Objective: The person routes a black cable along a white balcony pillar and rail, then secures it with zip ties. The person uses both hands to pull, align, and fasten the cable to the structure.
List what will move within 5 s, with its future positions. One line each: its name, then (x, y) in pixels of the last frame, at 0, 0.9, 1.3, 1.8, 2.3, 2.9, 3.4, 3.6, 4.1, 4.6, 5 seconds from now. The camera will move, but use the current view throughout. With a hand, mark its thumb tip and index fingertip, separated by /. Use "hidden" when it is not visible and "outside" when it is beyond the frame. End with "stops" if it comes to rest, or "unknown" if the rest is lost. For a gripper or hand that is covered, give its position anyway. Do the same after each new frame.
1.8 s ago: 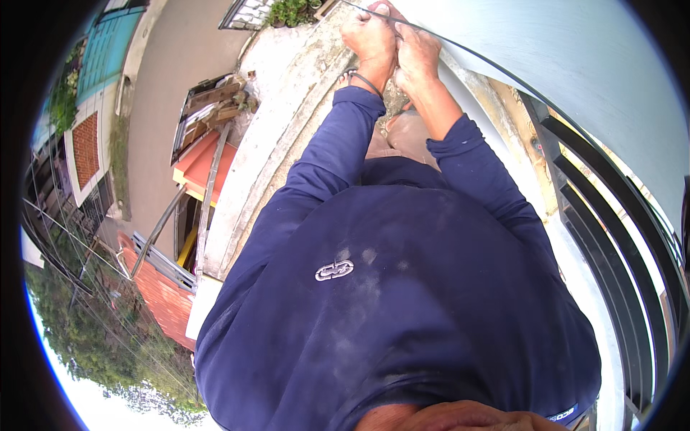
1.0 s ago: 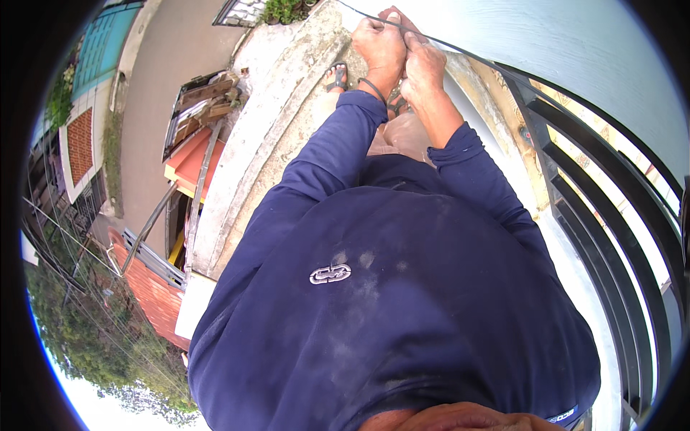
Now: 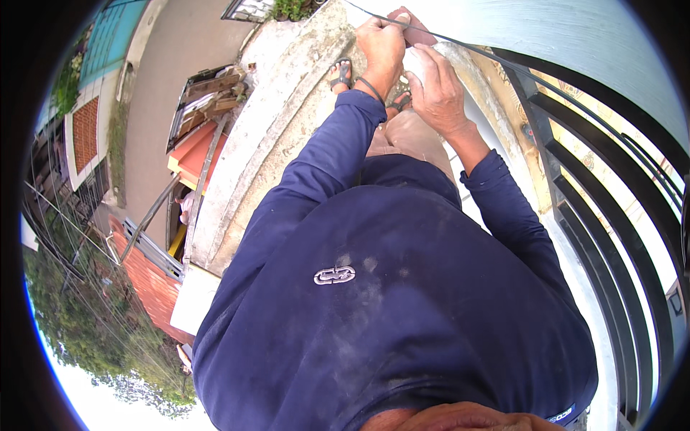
sandpaper piece, reddish-brown and white: (414, 27) (404, 23) (402, 40) (401, 26) (385, 35) (403, 50) (393, 34) (374, 18) outside hidden hidden
left hand: (405, 21)/(399, 27) (400, 28)/(409, 31) (410, 28)/(415, 36) (401, 24)/(410, 38) (379, 17)/(389, 15) (392, 31)/(400, 20) (383, 21)/(391, 11) (361, 8)/(379, 5) (362, 1)/outside outside outside
right hand: (411, 72)/(414, 46) (410, 44)/(396, 20) (400, 42)/(390, 15) (416, 47)/(400, 23) (404, 38)/(380, 17) (396, 36)/(379, 11) (393, 33)/(377, 8) (376, 21)/outside (362, 12)/outside (418, 80)/(391, 59) (448, 113)/(433, 95)

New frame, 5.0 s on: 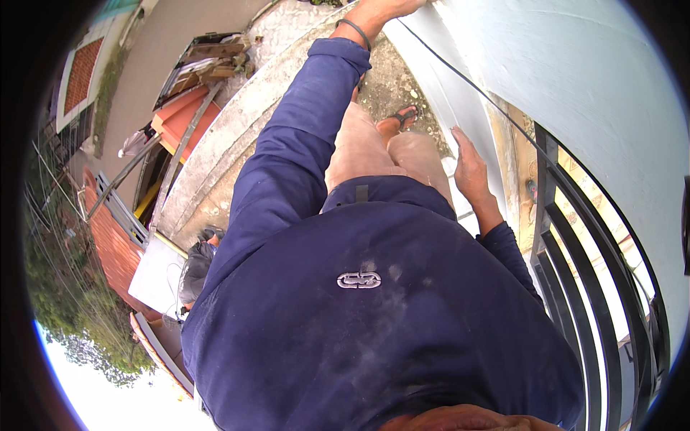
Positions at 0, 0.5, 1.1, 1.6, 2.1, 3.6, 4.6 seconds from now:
left hand: outside outside (390, 1)/outside outside outside outside (425, 15)/(423, 21)
right hand: (463, 150)/(455, 130) (463, 152)/(457, 134) (467, 158)/(464, 139) (465, 145)/(461, 123) (402, 2)/outside outside (406, 23)/outside

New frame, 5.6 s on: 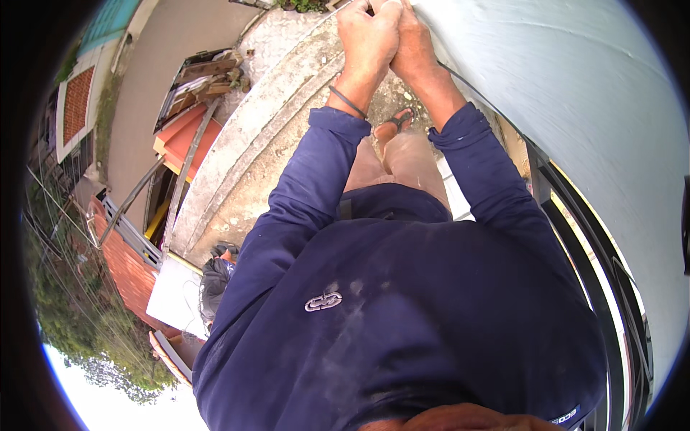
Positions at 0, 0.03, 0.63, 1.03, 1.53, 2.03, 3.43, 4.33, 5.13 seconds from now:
black cable: (458, 77) (458, 77) (458, 77) (458, 77) (432, 88) (430, 98) (429, 104) stops
left hand: (400, 15)/(401, 22) (398, 16)/(399, 23) (377, 0)/(384, 2) (375, 41)/(400, 53) (346, 35)/(375, 38) (355, 44)/(382, 50) (357, 48)/(383, 54) (356, 54)/(382, 60) (358, 53)/(387, 58)
right hand: (373, 26)/outside (373, 25)/outside (367, 6)/outside (414, 130)/(403, 118) (433, 81)/(418, 67) (431, 79)/(419, 70) (409, 45)/(401, 38) (380, 19)/(373, 3) (410, 52)/(406, 48)

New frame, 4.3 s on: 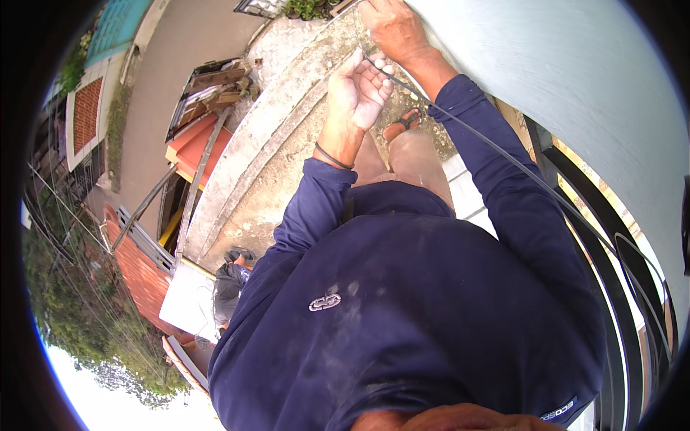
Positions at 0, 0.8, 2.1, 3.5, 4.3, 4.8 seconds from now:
black cable: (420, 97) (424, 97) (460, 46) hidden hidden hidden
left hand: (354, 51)/(379, 56) (356, 50)/(384, 54) (426, 87)/(430, 83) (428, 151)/(424, 140) (389, 173)/(388, 163) (473, 141)/(473, 132)
right hand: (374, 17)/(366, 2) (405, 47)/(401, 43) (466, 121)/(460, 115) (480, 144)/(476, 139) (488, 156)/(482, 151) (495, 158)/(499, 151)

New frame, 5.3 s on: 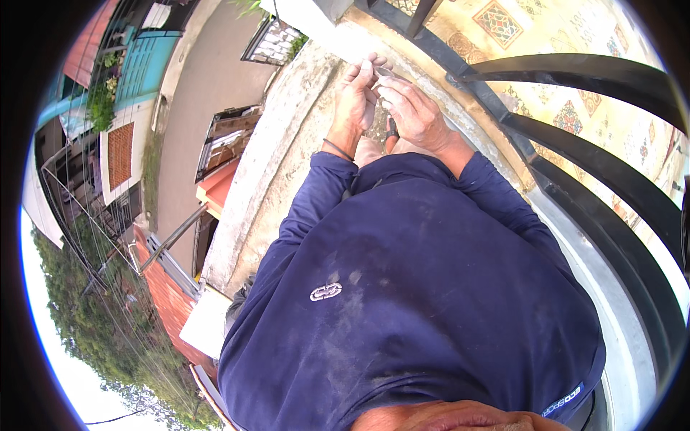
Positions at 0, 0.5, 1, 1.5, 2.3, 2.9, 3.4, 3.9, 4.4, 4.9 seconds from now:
sandpaper piece, reddish-brown and white: (386, 74) (398, 67) (408, 59) (378, 44) (356, 34) (370, 42) (410, 69) (436, 89) (415, 73) (396, 60)
left hand: (363, 64)/(374, 57) (372, 65)/(382, 56) (342, 87)/(345, 86) (319, 127)/(325, 126) (314, 147)/(319, 146) (318, 142)/(322, 138) (318, 138)/(322, 136) (342, 124)/(344, 121) (333, 94)/(333, 87) (336, 123)/(334, 115)
right hand: (394, 103)/(387, 87) (388, 102)/(378, 76) (395, 83)/(381, 61) (377, 65)/(358, 46) (368, 53)/(348, 40) (366, 56)/(350, 43) (392, 85)/(379, 66) (423, 109)/(412, 91) (412, 97)/(394, 78) (401, 86)/(384, 66)

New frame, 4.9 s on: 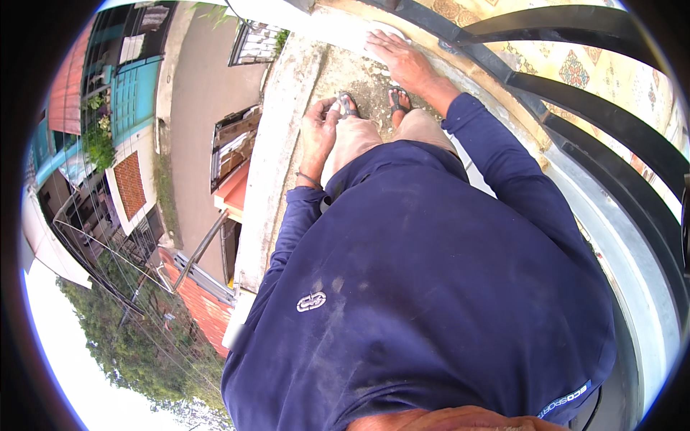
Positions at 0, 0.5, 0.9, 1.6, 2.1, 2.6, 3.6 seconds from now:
sandpaper piece, reddish-brown and white: (383, 36) (392, 38) (455, 73) (403, 43) (416, 48) (407, 44) (386, 33)
left hand: (335, 111)/(332, 103) (338, 126)/(336, 119) (335, 143)/(334, 138) (344, 119)/(342, 111) (346, 123)/(345, 116) (337, 130)/(335, 125) (315, 127)/(314, 121)
right hand: (394, 61)/(372, 44) (405, 61)/(380, 48) (450, 90)/(431, 73) (415, 69)/(392, 52) (418, 70)/(397, 54) (414, 64)/(388, 48) (384, 50)/(360, 35)

